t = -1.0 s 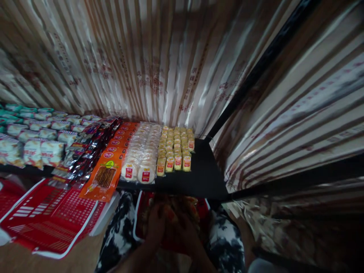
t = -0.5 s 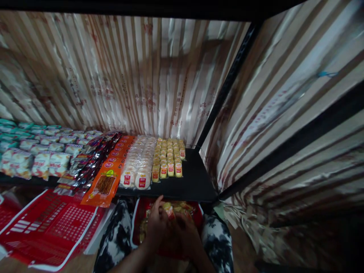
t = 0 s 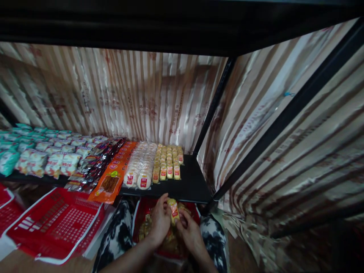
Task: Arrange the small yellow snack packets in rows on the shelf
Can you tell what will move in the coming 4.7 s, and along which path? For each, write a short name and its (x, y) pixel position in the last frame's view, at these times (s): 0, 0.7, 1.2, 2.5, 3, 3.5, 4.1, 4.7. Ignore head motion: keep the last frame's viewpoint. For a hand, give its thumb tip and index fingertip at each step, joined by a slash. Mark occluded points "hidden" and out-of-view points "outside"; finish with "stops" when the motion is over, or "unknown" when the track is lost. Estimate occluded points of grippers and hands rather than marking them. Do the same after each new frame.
small yellow snack packet: (174, 212) (182, 190) (188, 168) (181, 162) stops
left hand: (167, 208)/(167, 196) (178, 186)/(177, 179) (187, 177)/(186, 169) (183, 187)/(187, 186) (183, 205)/(189, 204) (179, 213)/(187, 211) (178, 223)/(184, 221) (171, 235)/(176, 235)
right hand: (176, 220)/(174, 210) (181, 200)/(182, 192) (187, 172)/(189, 170) (189, 172)/(190, 170) (192, 188)/(190, 184) (192, 198)/(190, 193) (193, 205)/(189, 200) (181, 230)/(177, 227)

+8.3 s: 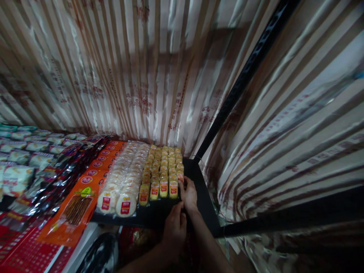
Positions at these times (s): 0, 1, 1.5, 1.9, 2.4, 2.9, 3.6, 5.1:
small yellow snack packet: hidden hidden hidden hidden (172, 238) (191, 204) (184, 182) (183, 186)
left hand: (182, 213)/(185, 203) (178, 248)/(180, 252) unknown

